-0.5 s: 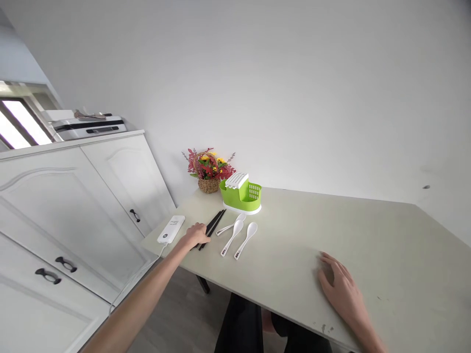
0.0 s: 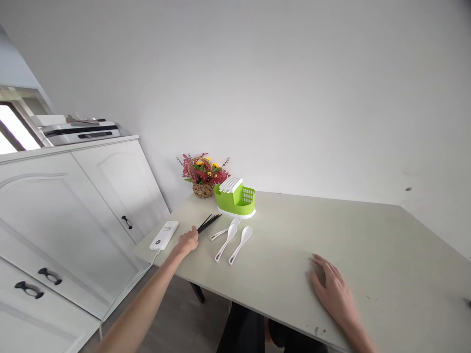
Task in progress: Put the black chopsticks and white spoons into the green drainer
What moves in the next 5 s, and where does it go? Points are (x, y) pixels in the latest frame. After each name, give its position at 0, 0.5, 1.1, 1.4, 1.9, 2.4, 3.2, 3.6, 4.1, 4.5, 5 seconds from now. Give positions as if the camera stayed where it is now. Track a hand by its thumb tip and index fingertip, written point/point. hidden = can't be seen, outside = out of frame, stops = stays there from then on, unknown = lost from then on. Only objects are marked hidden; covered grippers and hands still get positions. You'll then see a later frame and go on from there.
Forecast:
black chopstick pair: (207, 224) (230, 229) (274, 238) (274, 237) (274, 258) stops
black chopstick pair: (208, 224) (233, 229) (276, 238) (276, 238) (276, 259) stops
black chopstick pair: (210, 224) (234, 229) (277, 238) (277, 238) (277, 260) stops
white spoon: (241, 244) (241, 244) (241, 244) (241, 244) (241, 244) (241, 244) (244, 228) (268, 227) (313, 247) (311, 246) (314, 275)
white spoon: (221, 232) (221, 232) (221, 232) (221, 232) (221, 232) (229, 231) (241, 228) (264, 227) (310, 247) (308, 247) (298, 265)
white spoon: (227, 239) (227, 239) (227, 239) (227, 239) (227, 239) (227, 239) (243, 227) (266, 226) (311, 246) (310, 246) (308, 266)
right hand: (314, 272)/(312, 262) (280, 244)/(279, 229) (262, 223)/(270, 243) (265, 226)/(267, 232) (272, 240)/(278, 237) (281, 242)/(286, 237) (303, 256)/(302, 250) (303, 251)/(302, 246) (313, 238)/(311, 232) (313, 244)/(309, 239) (312, 244)/(309, 238)

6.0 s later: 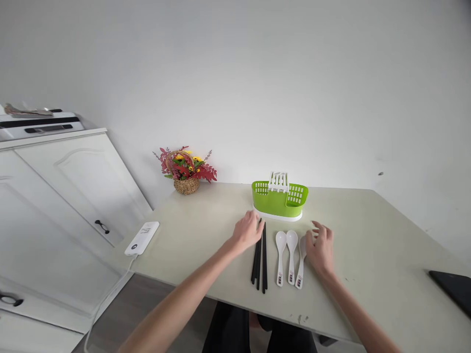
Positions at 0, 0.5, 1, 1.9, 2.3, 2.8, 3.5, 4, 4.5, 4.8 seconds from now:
black chopstick pair: (256, 255) (248, 247) (231, 231) (229, 227) (266, 171) (267, 180) stops
black chopstick pair: (260, 258) (260, 258) (260, 258) (260, 258) (260, 258) (260, 258) (247, 247) (234, 227) (238, 232) (238, 235)
left hand: (262, 221)/(260, 220) (251, 244)/(247, 246) (227, 237)/(228, 240) (232, 247)/(234, 247) (232, 247)/(232, 247) (231, 243)/(233, 249) (245, 248)/(243, 249) (230, 235)/(231, 239) (238, 242)/(241, 244) (239, 249)/(241, 250)
right hand: (309, 231)/(312, 221) (296, 217)/(293, 208) (282, 232)/(278, 223) (225, 207)/(233, 217) (268, 152)/(274, 162) (275, 162)/(281, 159) (261, 204)/(252, 198) (254, 213)/(251, 210) (230, 208)/(236, 220) (229, 216)/(241, 226)

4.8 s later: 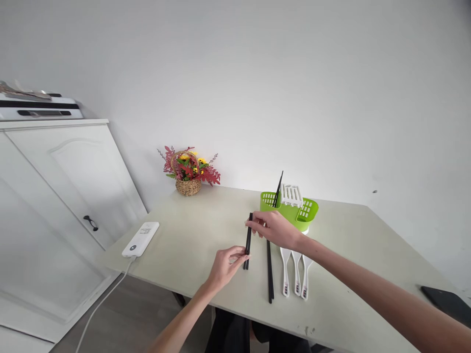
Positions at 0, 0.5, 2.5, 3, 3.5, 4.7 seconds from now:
black chopstick pair: (248, 241) (272, 179) (277, 188) stops
black chopstick pair: (270, 270) (270, 270) (241, 259) (263, 244) (272, 168) (275, 187)
left hand: (250, 256)/(251, 257) (246, 257)/(246, 251) (229, 242)/(228, 242) (261, 223)/(261, 225) (275, 160)/(268, 163) (242, 221)/(242, 225)
right hand: (245, 222)/(257, 232) (283, 157)/(285, 166) (231, 255)/(234, 250) (260, 244)/(264, 264) (334, 260)/(329, 261) (308, 265)/(314, 277)

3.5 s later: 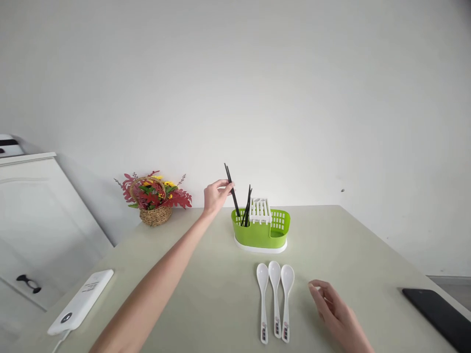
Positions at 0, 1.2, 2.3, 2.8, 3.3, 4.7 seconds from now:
black chopstick pair: (233, 191) (244, 208) stops
white spoon: (287, 299) (288, 301) (226, 270) (232, 212) (243, 225) (243, 227)
white spoon: (263, 299) (263, 299) (263, 299) (263, 299) (263, 299) (221, 215)
left hand: (235, 181)/(232, 183) (214, 253)/(216, 258) (216, 246)/(220, 252) (228, 207)/(231, 203) (242, 227)/(246, 219) (217, 205)/(220, 202)
right hand: (314, 290)/(311, 289) (291, 299)/(299, 312) (266, 287)/(264, 282) (307, 292)/(304, 287) stops

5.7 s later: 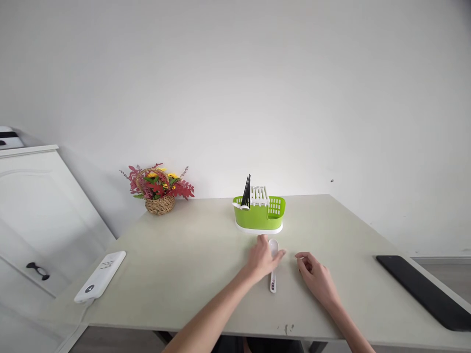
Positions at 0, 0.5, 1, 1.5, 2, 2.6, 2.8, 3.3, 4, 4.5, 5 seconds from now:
green drainer basket: (259, 213) (259, 213) (259, 213) (259, 213) (259, 213) (259, 213) (259, 213) (259, 213) (260, 214) (279, 208) (297, 203)
white spoon: (273, 264) (261, 268) (219, 182) (232, 200) (235, 203) (267, 190) stops
left hand: (281, 253)/(271, 241) (266, 247)/(263, 249) (211, 176)/(212, 175) (228, 201)/(235, 200) (229, 204)/(237, 197) (232, 204)/(243, 204) (234, 205)/(242, 204) (227, 201)/(239, 201) (212, 232)/(215, 231) (213, 236)/(217, 236) (216, 238)/(220, 236)
right hand: (298, 260)/(296, 260) (298, 260)/(295, 260) (298, 260)/(295, 260) (299, 261)/(295, 261) (298, 262)/(295, 261) (298, 261)/(297, 262) (299, 261)/(297, 262) (298, 262)/(298, 263) (267, 224)/(271, 219) unknown

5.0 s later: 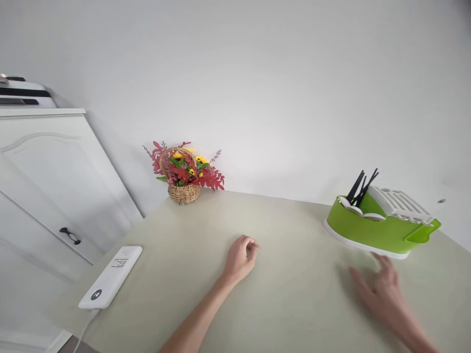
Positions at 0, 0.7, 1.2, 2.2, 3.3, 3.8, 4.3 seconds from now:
green drainer basket: (378, 225) (378, 225) (378, 225) (378, 225) (368, 217) (366, 217) (346, 215)
left hand: (252, 248)/(258, 248) (270, 220)/(271, 221) (269, 220)/(270, 220) (270, 215)/(270, 226) (266, 243)/(265, 254) (267, 246)/(266, 257) (269, 248)/(268, 259)
right hand: (352, 267)/(377, 250) (291, 244)/(295, 227) (290, 237)/(293, 223) (330, 240)/(325, 235) (392, 257)/(406, 230) (380, 255)/(402, 231) (358, 251)/(379, 228)

